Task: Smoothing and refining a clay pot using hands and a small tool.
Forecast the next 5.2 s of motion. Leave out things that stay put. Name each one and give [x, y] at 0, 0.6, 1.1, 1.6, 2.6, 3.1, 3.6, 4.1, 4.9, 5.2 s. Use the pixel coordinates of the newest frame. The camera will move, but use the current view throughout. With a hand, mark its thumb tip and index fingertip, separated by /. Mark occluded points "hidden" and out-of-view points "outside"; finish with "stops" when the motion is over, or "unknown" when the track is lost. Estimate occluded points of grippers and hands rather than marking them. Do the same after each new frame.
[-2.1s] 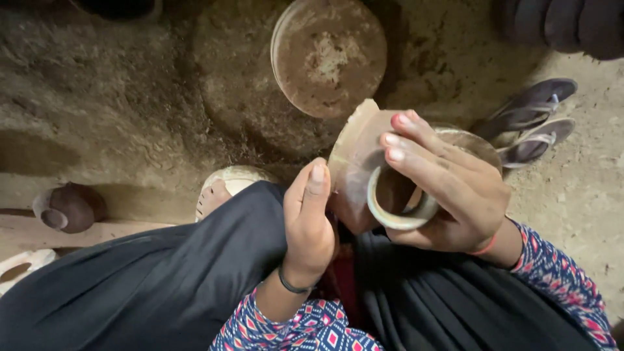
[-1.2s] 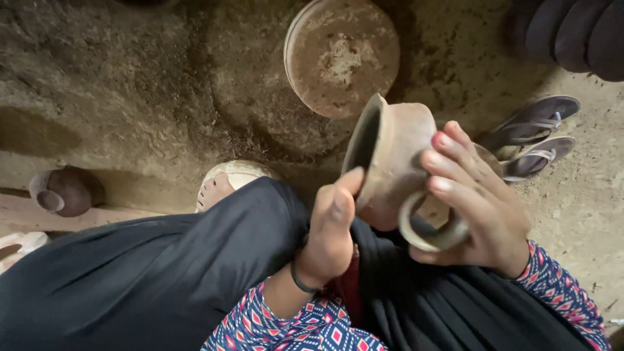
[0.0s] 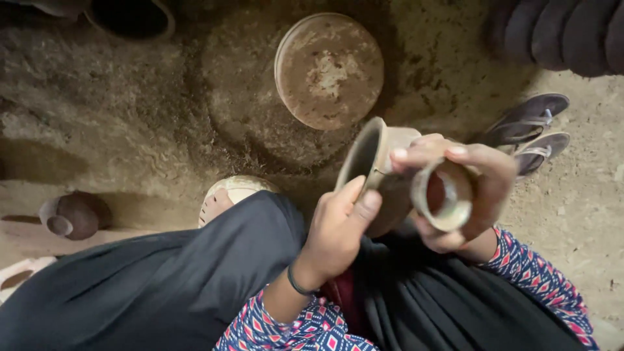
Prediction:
small clay pot: [382, 175] [383, 183] [387, 182] [389, 182] [380, 176] [379, 175] [381, 176] [391, 175] [378, 175] [365, 173]
ring-shaped smoothing tool: [443, 194] [389, 194] [390, 196] [397, 195] [401, 207] [439, 203] [436, 203] [477, 219] [438, 220] [407, 212]
left hand: [376, 196]/[373, 200] [353, 192]/[361, 216] [352, 190]/[378, 206] [399, 243]/[393, 189] [402, 241]/[386, 205] [394, 235]/[388, 188] [391, 233]/[383, 179] [337, 184]/[363, 147] [322, 182]/[358, 154] [331, 187]/[351, 147]
right hand: [425, 227]/[465, 149] [367, 217]/[385, 154] [366, 217]/[382, 154] [382, 222]/[384, 160] [404, 238]/[402, 167] [441, 215]/[453, 152] [418, 223]/[431, 164] [500, 268]/[488, 179] [421, 243]/[422, 188] [388, 232]/[386, 177]

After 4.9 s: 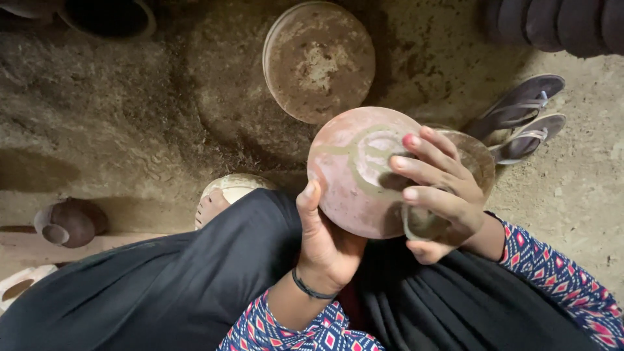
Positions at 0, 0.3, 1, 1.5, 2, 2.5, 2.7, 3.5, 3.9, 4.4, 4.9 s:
small clay pot: [369, 173] [354, 171] [364, 172] [359, 177] [336, 153] [371, 178] [387, 182] [376, 176] [368, 178] [357, 167] [373, 184]
ring-shaped smoothing tool: [430, 216] [398, 210] [445, 220] [427, 217] [372, 201] [387, 126] [367, 117] [450, 201] [439, 217] [413, 183] [441, 198]
left hand: [310, 183]/[349, 152] [319, 189]/[341, 145] [339, 210]/[345, 156] [365, 224]/[360, 173] [307, 165]/[338, 146] [366, 202]/[373, 199] [382, 225]/[384, 211] [304, 161]/[356, 143] [336, 208]/[372, 168] [359, 216]/[376, 171] [402, 248]/[411, 211]
right hand: [414, 241]/[412, 185] [380, 231]/[375, 175] [425, 240]/[427, 186] [415, 242]/[412, 185] [360, 210]/[371, 145] [377, 155]/[379, 105] [382, 106]/[368, 109] [447, 229]/[437, 167] [431, 243]/[416, 182] [413, 214]/[401, 139] [443, 231]/[414, 165]

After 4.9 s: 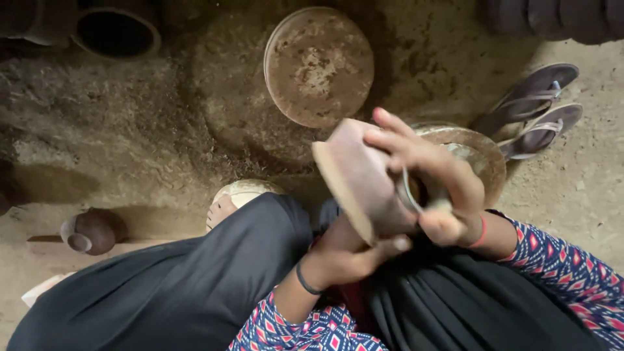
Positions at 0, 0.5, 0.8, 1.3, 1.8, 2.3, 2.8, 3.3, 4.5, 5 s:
small clay pot: [366, 181] [369, 181] [372, 179] [374, 193] [361, 188] [366, 183] [372, 188] [340, 156] [357, 167] [360, 171]
ring-shaped smoothing tool: [423, 190] [390, 126] [459, 197] [448, 223] [397, 154] [429, 204] [376, 145] [406, 166] [406, 245] [415, 217]
left hand: [398, 243]/[407, 205] [355, 219]/[372, 180] [301, 168]/[356, 146] [326, 218]/[377, 176] [403, 244]/[411, 212] [300, 178]/[356, 153] [411, 246]/[418, 215] [291, 168]/[335, 139] [287, 165]/[339, 141] [295, 173]/[346, 145]
right hand: [426, 222]/[397, 159] [383, 139]/[369, 94] [455, 216]/[426, 151] [448, 247]/[428, 191] [401, 187]/[371, 145] [425, 232]/[408, 165] [383, 164]/[353, 127] [402, 196]/[390, 133] [408, 284]/[402, 205] [413, 244]/[403, 174]

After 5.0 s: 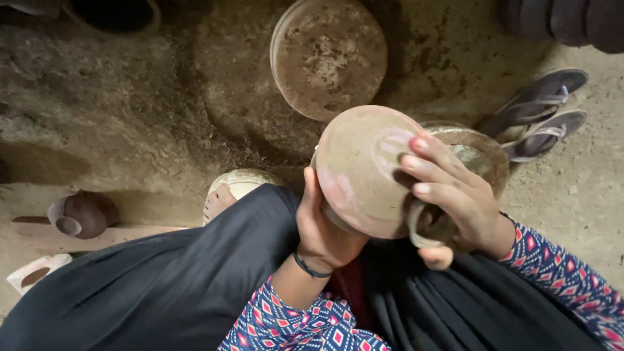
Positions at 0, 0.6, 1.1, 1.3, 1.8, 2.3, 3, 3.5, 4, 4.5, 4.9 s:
small clay pot: [374, 172] [380, 175] [384, 176] [357, 161] [377, 186] [383, 182] [383, 184] [372, 169] [362, 161] [360, 173] [383, 195]
ring-shaped smoothing tool: [433, 225] [456, 203] [400, 126] [408, 215] [439, 142] [437, 130] [498, 128] [405, 267] [414, 254] [447, 239] [459, 219]
left hand: [307, 169]/[361, 144] [311, 165]/[365, 145] [389, 224]/[394, 190] [321, 168]/[355, 136] [325, 201]/[374, 166] [330, 194]/[377, 175] [296, 160]/[366, 147] [295, 154]/[356, 136] [291, 154]/[342, 131] [292, 149]/[353, 127] [319, 192]/[381, 169]
right hand: [428, 253]/[425, 180] [452, 234]/[443, 155] [408, 136]/[392, 106] [390, 235]/[398, 178] [447, 153]/[419, 115] [439, 146]/[409, 112] [490, 119]/[469, 96] [405, 295]/[396, 237] [423, 287]/[418, 211] [437, 286]/[437, 203] [470, 277]/[452, 174]

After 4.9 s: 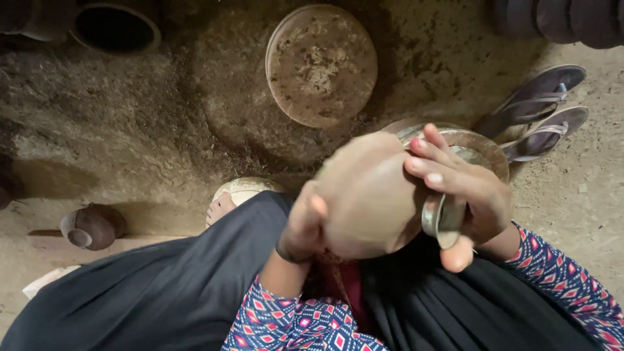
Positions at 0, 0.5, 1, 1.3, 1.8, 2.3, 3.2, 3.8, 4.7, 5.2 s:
small clay pot: [371, 195] [346, 172] [353, 182] [353, 186] [352, 181] [360, 185] [395, 205] [346, 177] [340, 169] [358, 175]
ring-shaped smoothing tool: [444, 216] [411, 211] [379, 229] [363, 215] [362, 210] [370, 216] [411, 147] [377, 201] [348, 242] [387, 159]
left hand: [304, 195]/[369, 169] [314, 200]/[379, 169] [313, 175]/[365, 161] [333, 171]/[375, 169] [334, 161]/[370, 167] [339, 173]/[368, 177] [404, 257]/[371, 251] [342, 195]/[355, 195] [311, 175]/[350, 169] [361, 213]/[369, 214]
right hand: [456, 274]/[435, 172] [399, 256]/[399, 173] [368, 279]/[357, 213] [355, 261]/[347, 182] [347, 224]/[340, 181] [357, 249]/[352, 184] [428, 134]/[390, 145] [365, 221]/[363, 165] [350, 250]/[337, 188] [384, 177]/[377, 109]

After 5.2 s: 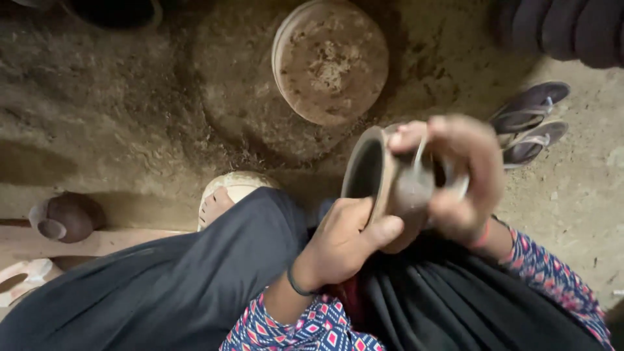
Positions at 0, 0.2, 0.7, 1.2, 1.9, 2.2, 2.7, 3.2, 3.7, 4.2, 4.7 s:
small clay pot: [388, 187] [378, 181] [375, 187] [369, 186] [364, 190] [368, 194] [381, 194] [359, 182] [376, 193] [389, 202] [381, 194]
ring-shaped smoothing tool: [437, 177] [404, 209] [400, 218] [398, 221] [388, 204] [420, 222] [407, 137] [403, 226] [419, 221] [420, 142] [391, 229]
left hand: [395, 226]/[394, 226] [361, 219]/[384, 213] [364, 223]/[367, 214] [361, 214]/[372, 204] [335, 208]/[389, 167] [327, 198]/[386, 169] [400, 230]/[386, 227] [325, 194]/[376, 159] [352, 208]/[390, 187] [386, 222]/[378, 236] [359, 206]/[387, 210]
right hand: [436, 196]/[427, 126] [379, 240]/[391, 174] [383, 243]/[384, 186] [376, 247]/[376, 194] [371, 230]/[373, 175] [401, 250]/[396, 190] [417, 131]/[392, 119] [377, 239]/[393, 190] [417, 222]/[402, 156] [445, 141]/[408, 122] [368, 264]/[378, 195]

